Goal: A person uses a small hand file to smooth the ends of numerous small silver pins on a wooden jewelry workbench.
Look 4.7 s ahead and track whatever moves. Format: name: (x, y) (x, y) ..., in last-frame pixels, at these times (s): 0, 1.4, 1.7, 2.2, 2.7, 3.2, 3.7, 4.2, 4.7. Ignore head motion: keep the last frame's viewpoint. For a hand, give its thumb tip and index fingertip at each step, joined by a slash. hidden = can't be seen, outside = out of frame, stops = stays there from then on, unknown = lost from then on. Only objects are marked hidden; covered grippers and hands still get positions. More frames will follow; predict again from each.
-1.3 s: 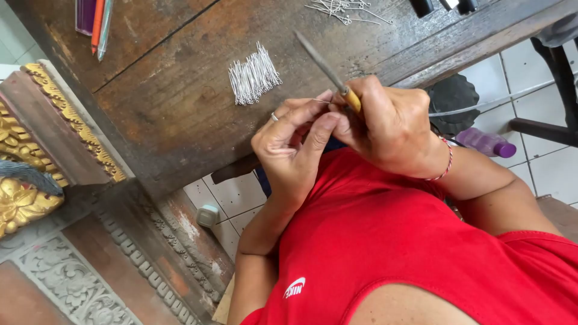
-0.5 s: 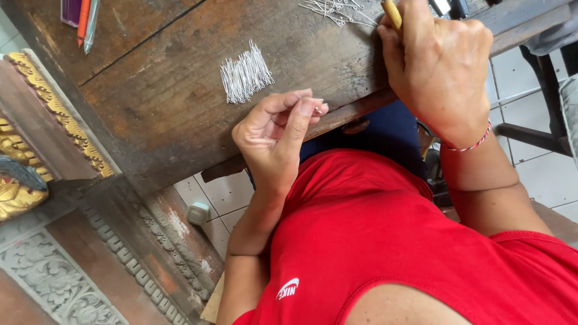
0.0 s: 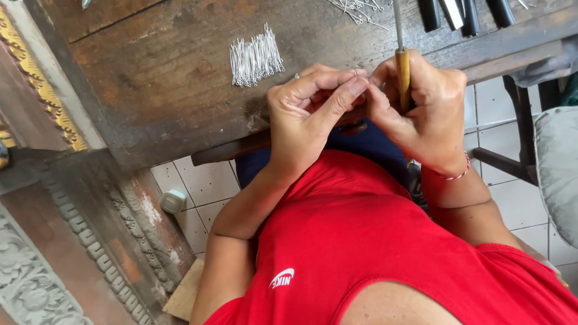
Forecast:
small hand file with yellow wooden handle: (402, 56) (383, 75) (378, 62) (341, 105) (306, 138) (309, 139) (278, 131) (286, 138) (333, 173)
few thin silver eye pins: (359, 79) (337, 97) (340, 96) (312, 132) (260, 138) (260, 133) (259, 133) (264, 132) (311, 196)
left hand: (358, 85)/(360, 77) (333, 102)/(335, 96) (339, 104)/(340, 101) (311, 140)/(310, 141) (257, 145)/(264, 139) (257, 137)/(263, 135) (257, 139)/(262, 137) (263, 137)/(268, 135) (312, 196)/(314, 193)
right hand: (368, 80)/(382, 92) (349, 117)/(346, 75) (344, 90)/(397, 104) (316, 129)/(324, 132) (313, 152)/(306, 128) (316, 151)/(305, 134) (290, 141)/(274, 128) (297, 152)/(282, 135) (306, 199)/(310, 194)

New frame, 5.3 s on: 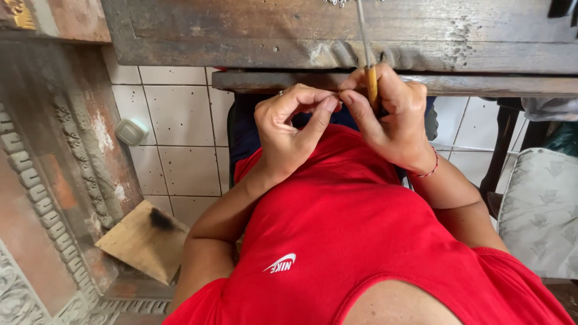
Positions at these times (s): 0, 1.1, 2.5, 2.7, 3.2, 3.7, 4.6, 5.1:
small hand file with yellow wooden handle: (371, 72) (346, 97) (365, 101) (353, 101) (490, 37) outside outside (529, 14)
few thin silver eye pins: (337, 94) (319, 70) (314, 67) (315, 65) (316, 12) hidden hidden hidden
left hand: (337, 100)/(334, 99) (317, 77)/(319, 81) (311, 71)/(315, 76) (312, 77)/(316, 70) (306, 18)/(311, 20) outside outside outside
right hand: (347, 90)/(346, 81) (352, 107)/(345, 91) (366, 114)/(361, 91) (361, 116)/(351, 95) (454, 55)/(466, 39) outside/(517, 23) (514, 19)/(518, 14) (515, 27)/(537, 49)

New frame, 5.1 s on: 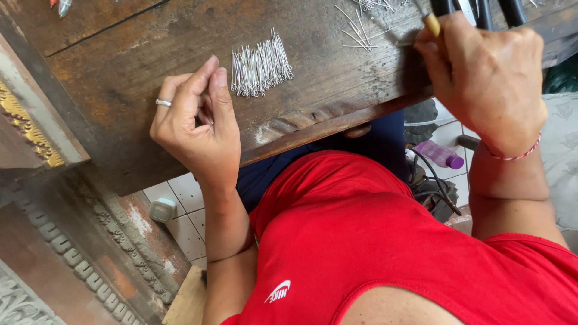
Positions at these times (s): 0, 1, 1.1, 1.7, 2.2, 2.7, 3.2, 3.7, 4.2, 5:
small hand file with yellow wooden handle: (431, 21) (409, 2) (413, 13) (416, 59) (410, 70) (395, 81) (355, 105) (356, 115) (341, 127) (337, 164)
few thin silver eye pins: hidden (382, 45) (378, 55) (371, 75) (372, 93) (359, 119) (327, 140) (331, 145) (305, 155) (297, 169)
left hand: (217, 70)/(215, 61) (278, 85)/(273, 73) (349, 90)/(341, 58) (373, 71)/(377, 70) (376, 92)/(384, 92) (362, 128)/(361, 129) (330, 148)/(324, 148) (327, 153)/(327, 149) (305, 160)/(306, 161) (295, 174)/(295, 172)
right hand: (424, 34)/(453, 45) (391, 44)/(396, 46) (386, 52)/(395, 55) (367, 112)/(385, 30) (370, 126)/(371, 61) (361, 110)/(364, 110) (330, 135)/(339, 136) (332, 140)/(338, 139) (330, 160)/(320, 122) (346, 180)/(322, 155)

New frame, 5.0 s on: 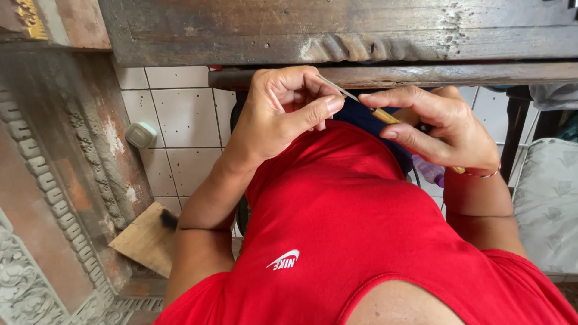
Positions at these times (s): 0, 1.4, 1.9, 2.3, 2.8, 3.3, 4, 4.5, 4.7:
small hand file with yellow wooden handle: (379, 114) (354, 81) (351, 100) (325, 72) (342, 94) (371, 120) (357, 73) (349, 96) (350, 99)
few thin silver eye pins: (343, 97) (308, 74) (307, 67) (309, 67) (309, 67) (334, 131) (329, 100) (309, 69) (308, 70)
left hand: (340, 102)/(339, 103) (306, 81)/(309, 79) (303, 73)/(310, 79) (305, 74)/(308, 72) (306, 72)/(310, 77) (331, 138)/(331, 139) (330, 105)/(330, 105) (305, 76)/(311, 79) (305, 75)/(310, 80)
right hand: (382, 133)/(367, 99) (347, 107)/(365, 58) (354, 115)/(349, 92) (336, 90)/(323, 68) (347, 110)/(338, 90) (341, 127)/(336, 121) (332, 96)/(336, 94) (355, 112)/(350, 85) (354, 114)/(350, 90)

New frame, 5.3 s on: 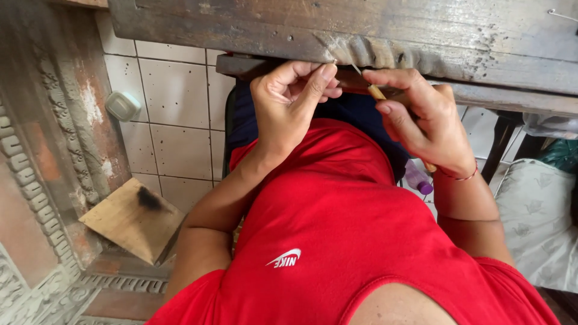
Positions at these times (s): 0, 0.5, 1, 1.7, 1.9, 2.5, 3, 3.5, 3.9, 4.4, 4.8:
small hand file with yellow wooden handle: (373, 90) (377, 108) (365, 115) (375, 99) (370, 101) (365, 91) (378, 77) (369, 102) (343, 74) (345, 55) outside
few thin silver eye pins: (334, 63) (340, 98) (341, 107) (335, 68) (334, 67) (335, 66) (327, 77) (324, 68) (324, 65) (327, 56) outside
left hand: (330, 69)/(332, 75) (334, 103)/(332, 110) (337, 110)/(333, 115) (331, 78)/(333, 79) (332, 76)/(331, 81) (330, 75)/(332, 78) (328, 83)/(324, 81) (330, 80)/(323, 70) (320, 68)/(321, 72) (328, 64)/(327, 68) outside
right hand: (381, 100)/(370, 76) (387, 119)/(373, 94) (373, 127)/(362, 104) (376, 114)/(376, 90) (374, 119)/(373, 99) (367, 108)/(364, 87) (379, 95)/(383, 71) (372, 117)/(368, 94) (351, 96)/(344, 69) (354, 89)/(347, 52) outside

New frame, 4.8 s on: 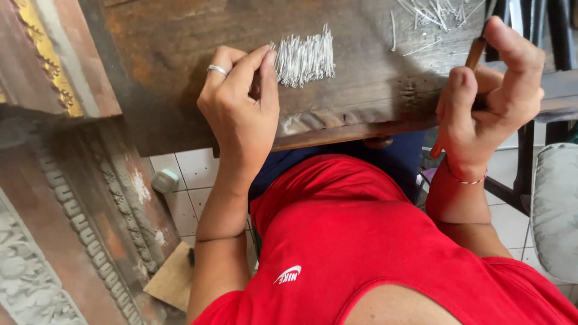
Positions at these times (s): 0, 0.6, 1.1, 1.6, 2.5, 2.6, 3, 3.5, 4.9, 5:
small hand file with yellow wooden handle: (478, 47) (505, 55) (487, 46) (400, 94) (427, 60) (426, 58) (402, 60) (414, 61) (395, 46) (403, 56)
few thin silver eye pins: hidden hidden (458, 54) (438, 59) (403, 67) (402, 59) (402, 60) (401, 61) (366, 103) (370, 101)
left hand: (269, 54)/(269, 48) (244, 60)/(236, 63) (233, 75)/(222, 56) (239, 71)/(236, 51) (239, 67)/(237, 53) (240, 66)/(238, 52) (249, 68)/(244, 54) (350, 114)/(346, 91) (357, 104)/(359, 105) (362, 105)/(365, 103)
right hand: (469, 64)/(496, 22) (463, 62)/(469, 52) (475, 54)/(486, 73) (411, 87)/(407, 83) (417, 61)/(439, 77) (421, 57)/(444, 85) (408, 73)/(429, 75) (412, 69)/(430, 74) (396, 58)/(412, 61) (395, 70)/(408, 72)

